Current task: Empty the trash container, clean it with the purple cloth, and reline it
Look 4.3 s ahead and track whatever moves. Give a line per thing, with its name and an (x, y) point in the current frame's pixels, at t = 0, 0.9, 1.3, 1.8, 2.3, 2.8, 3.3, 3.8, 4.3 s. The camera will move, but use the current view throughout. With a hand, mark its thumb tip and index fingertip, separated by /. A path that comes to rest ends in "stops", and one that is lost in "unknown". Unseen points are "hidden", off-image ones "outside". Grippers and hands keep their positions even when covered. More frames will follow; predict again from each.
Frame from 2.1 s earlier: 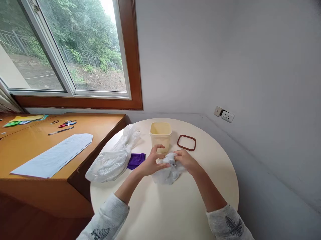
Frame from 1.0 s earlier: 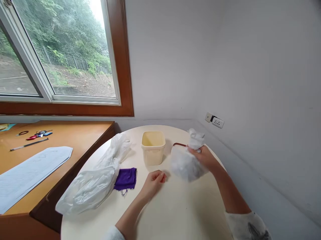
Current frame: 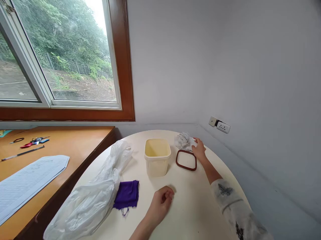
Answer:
large loose white plastic bag: (92, 198) (92, 198) (92, 198) (92, 198) (92, 198) (92, 198) (92, 198) (92, 198) (101, 193)
left hand: (173, 193)/(173, 197) (160, 189)/(162, 191) (158, 192)/(160, 194) (158, 195)/(160, 196) (157, 195)/(160, 196) (156, 195)/(159, 196) (143, 192)/(145, 195) (122, 197)/(118, 168) (99, 206)/(108, 179)
right hand: (194, 146)/(193, 139) (178, 176)/(184, 183) (178, 179)/(185, 186) (176, 180)/(181, 184) (178, 179)/(179, 181) (178, 182)/(181, 184) (177, 182)/(181, 186) stops

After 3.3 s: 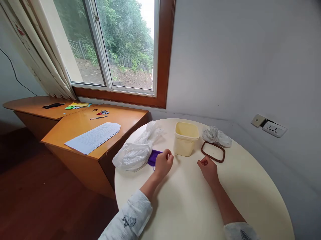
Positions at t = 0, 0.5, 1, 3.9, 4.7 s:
large loose white plastic bag: (136, 151) (136, 151) (141, 149) (204, 161) (201, 163)
left hand: (170, 156)/(171, 158) (155, 155)/(153, 136) (140, 155)/(145, 142) (181, 166)/(184, 165) (178, 163)/(181, 163)
right hand: (199, 161)/(203, 165) (198, 160)/(202, 164) (198, 161)/(202, 165) (212, 164)/(204, 154) (227, 156)/(225, 154)

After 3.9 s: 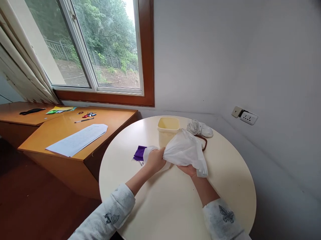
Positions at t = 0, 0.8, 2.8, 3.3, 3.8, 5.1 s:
large loose white plastic bag: (181, 150) (180, 153) (178, 144) (168, 147) (149, 152) (135, 141)
purple cloth: (139, 154) (139, 154) (139, 154) (139, 154) hidden (156, 154)
left hand: (162, 157)/(165, 156) (161, 156)/(164, 155) (148, 143)/(146, 143) (131, 136)/(133, 134) (143, 140)/(138, 133) (149, 124)/(149, 115)
right hand: (186, 152)/(180, 144) (203, 144)/(201, 143) unknown

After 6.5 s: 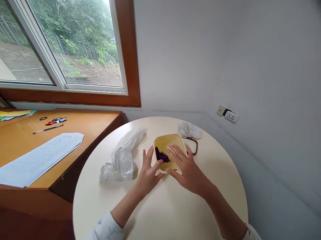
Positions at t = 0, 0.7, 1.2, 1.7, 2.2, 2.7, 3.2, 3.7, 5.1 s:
pale yellow trash container: (170, 151) (167, 170) (165, 166) (161, 163) (163, 164) (162, 165) (159, 162) (162, 154) (161, 159)
purple cloth: (162, 156) (158, 169) (154, 168) (152, 156) (154, 167) (161, 180) (153, 173) (155, 168) (159, 167)
left hand: (164, 170)/(164, 164) (162, 190)/(151, 162) (161, 191)/(148, 162) (159, 187)/(143, 158) (160, 186)/(147, 159) (160, 186)/(146, 160) (157, 185)/(141, 153) (154, 174)/(141, 149) (160, 181)/(147, 162)
right hand: (170, 167)/(167, 149) (178, 186)/(167, 187) (165, 180)/(162, 182) (151, 176)/(149, 162) (157, 179)/(157, 177) (170, 181)/(170, 188) (153, 175)/(161, 180) (168, 177)/(159, 172) (162, 177)/(164, 178)

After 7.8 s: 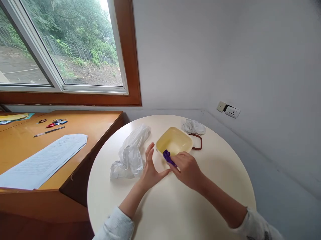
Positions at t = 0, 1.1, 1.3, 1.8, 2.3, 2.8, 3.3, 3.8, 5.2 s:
pale yellow trash container: (174, 147) (169, 154) (169, 154) (167, 151) (163, 154) (164, 151) (162, 151) (159, 143) (158, 135)
purple cloth: (169, 158) (166, 167) (176, 174) (181, 144) (155, 135) (150, 160) (192, 145) (189, 152) (188, 148)
left hand: (168, 168)/(153, 148) (170, 170)/(156, 151) (171, 172)/(157, 150) (167, 169)/(143, 142) (165, 167)/(144, 140) (164, 166)/(148, 141) (164, 164)/(140, 142) (162, 157)/(147, 143) (159, 156)/(155, 144)
right hand: (171, 162)/(171, 165) (175, 170)/(173, 177) (190, 173)/(176, 177) (191, 145)/(179, 142) (163, 137)/(156, 134) (161, 158)/(149, 161) (199, 149)/(192, 145) (189, 149)/(189, 148) (189, 147)/(190, 151)

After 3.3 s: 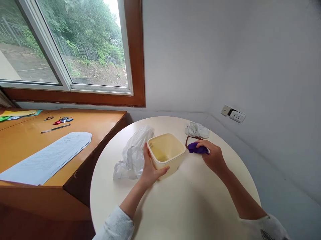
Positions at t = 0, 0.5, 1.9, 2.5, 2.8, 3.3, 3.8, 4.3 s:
pale yellow trash container: (166, 153) (163, 145) (162, 137) stops
purple cloth: (197, 148) (193, 156) (192, 151) (188, 158) (174, 173) (170, 178) (167, 188) (171, 178)
brown container rim ring: (195, 142) (195, 142) (199, 141) (197, 152) (182, 163) (179, 162) (174, 164) (183, 157)
left hand: (168, 166)/(145, 142) (166, 159)/(152, 144) (163, 158)/(160, 145) (163, 159)/(163, 153) (169, 159)/(171, 165) (169, 162)/(168, 161) (163, 156)/(164, 160) (167, 158)/(164, 149)
right hand: (205, 153)/(197, 149) (194, 152)/(193, 151) (193, 150)/(193, 154) (190, 158)/(189, 156) (176, 174)/(173, 171) (172, 179)/(169, 176) (169, 190)/(168, 188) (173, 180)/(172, 179)

